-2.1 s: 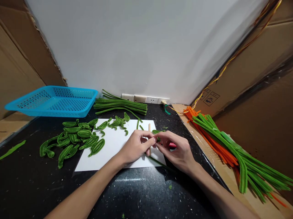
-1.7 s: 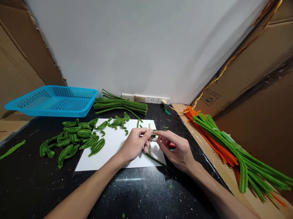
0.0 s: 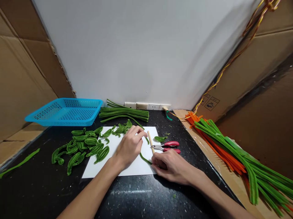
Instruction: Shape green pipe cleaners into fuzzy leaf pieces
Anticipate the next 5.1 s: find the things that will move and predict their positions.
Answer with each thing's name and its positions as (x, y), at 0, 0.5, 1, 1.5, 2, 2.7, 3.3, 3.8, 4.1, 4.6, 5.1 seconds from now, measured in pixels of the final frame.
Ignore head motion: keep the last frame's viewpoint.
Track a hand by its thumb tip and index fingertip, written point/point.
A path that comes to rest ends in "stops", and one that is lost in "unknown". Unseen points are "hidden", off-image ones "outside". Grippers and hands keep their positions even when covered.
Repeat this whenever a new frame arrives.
long green pipe cleaner: (146, 160) (160, 126) (175, 133) (188, 141) (189, 145) (186, 136) (177, 142) (176, 139) (179, 140) (179, 136) (185, 139)
left hand: (139, 138)/(148, 139) (144, 136)/(148, 135) (157, 135)/(154, 141) (174, 158)/(167, 164) (176, 166)/(173, 169) (164, 142)/(162, 147) (152, 131)/(148, 133) (150, 128)/(149, 132) (147, 125)/(148, 128) (151, 128)/(149, 129) (148, 126)/(148, 129)
right hand: (155, 165)/(155, 168) (175, 132)/(175, 136) (169, 134)/(169, 133) (180, 129)/(175, 129) (179, 127)/(168, 130) (169, 133)/(166, 128) (169, 152)/(163, 127) (167, 142)/(161, 123) (186, 129)/(163, 125) (181, 128)/(168, 131) (185, 128)/(176, 139)

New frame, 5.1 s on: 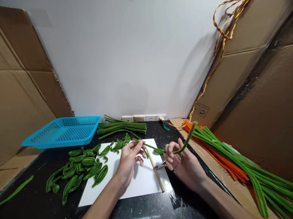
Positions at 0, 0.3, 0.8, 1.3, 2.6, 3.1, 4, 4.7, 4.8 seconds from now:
long green pipe cleaner: (177, 152) (173, 146) (161, 152) (162, 145) (173, 163) (169, 156) (159, 160) (156, 155) (156, 154)
left hand: (144, 141)/(145, 143) (143, 141)/(143, 143) (148, 146)/(148, 146) (148, 145)/(148, 143) (158, 154)/(159, 155) (158, 153)/(158, 154) (157, 151)/(154, 153) (154, 150)/(152, 151) (154, 150)/(152, 151)
right hand: (179, 140)/(172, 151) (181, 139)/(171, 143) (163, 149)/(162, 152) (166, 150)/(164, 149) (174, 164)/(172, 152) (174, 154)/(169, 144) (160, 156)/(156, 163) (159, 159)/(156, 161) (159, 158)/(156, 160)

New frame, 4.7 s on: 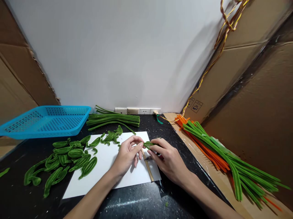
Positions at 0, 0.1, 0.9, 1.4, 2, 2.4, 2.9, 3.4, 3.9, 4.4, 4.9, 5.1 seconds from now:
long green pipe cleaner: (147, 147) (147, 146) (152, 159) (155, 175) (155, 180) (142, 170) (140, 171) (142, 172) (143, 170) stops
left hand: (146, 142)/(143, 143) (146, 142)/(143, 143) (145, 141)/(143, 138) (144, 140)/(142, 137) (145, 140)/(140, 141) (136, 136)/(135, 134) (141, 141)/(144, 136) (141, 141)/(141, 140) (140, 142)/(142, 139) (140, 142)/(144, 136) stops
right hand: (150, 151)/(147, 152) (150, 150)/(147, 152) (154, 150)/(145, 144) (151, 151)/(146, 144) (151, 150)/(146, 142) (151, 149)/(147, 138) (150, 150)/(148, 138) (152, 151)/(148, 133) (152, 150)/(148, 137) stops

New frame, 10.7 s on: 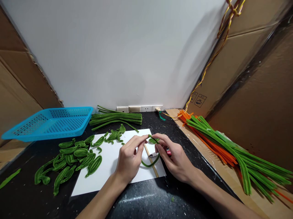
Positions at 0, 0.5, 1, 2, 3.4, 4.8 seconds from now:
long green pipe cleaner: (149, 165) (148, 169) (149, 172) (150, 176) (148, 181) (143, 178)
left hand: (144, 142)/(150, 137) (143, 139)/(145, 134) (146, 140)/(147, 134) (147, 141)/(147, 137) (153, 143)/(151, 145) (158, 145)/(154, 152)

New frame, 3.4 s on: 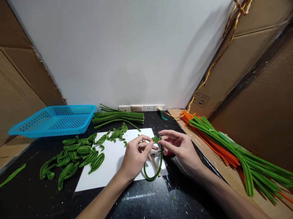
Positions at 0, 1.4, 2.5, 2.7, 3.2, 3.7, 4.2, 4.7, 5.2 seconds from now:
long green pipe cleaner: (151, 179) (146, 176) (143, 174) (143, 174) (142, 175) (143, 173) (155, 146) (158, 143) (159, 144)
left hand: (156, 142)/(153, 144) (161, 144)/(156, 151) (160, 146)/(157, 149) (160, 146)/(156, 150) (160, 146)/(155, 151) (163, 147)/(160, 152) (156, 146)/(160, 153) (157, 147)/(160, 152) (156, 149)/(155, 155)
right hand: (159, 142)/(158, 135) (158, 144)/(158, 141) (156, 145)/(158, 147) (155, 145)/(157, 147) (156, 144)/(156, 150) (158, 140)/(160, 147) (160, 138)/(163, 146) (163, 134)/(169, 144) (165, 133)/(171, 142)

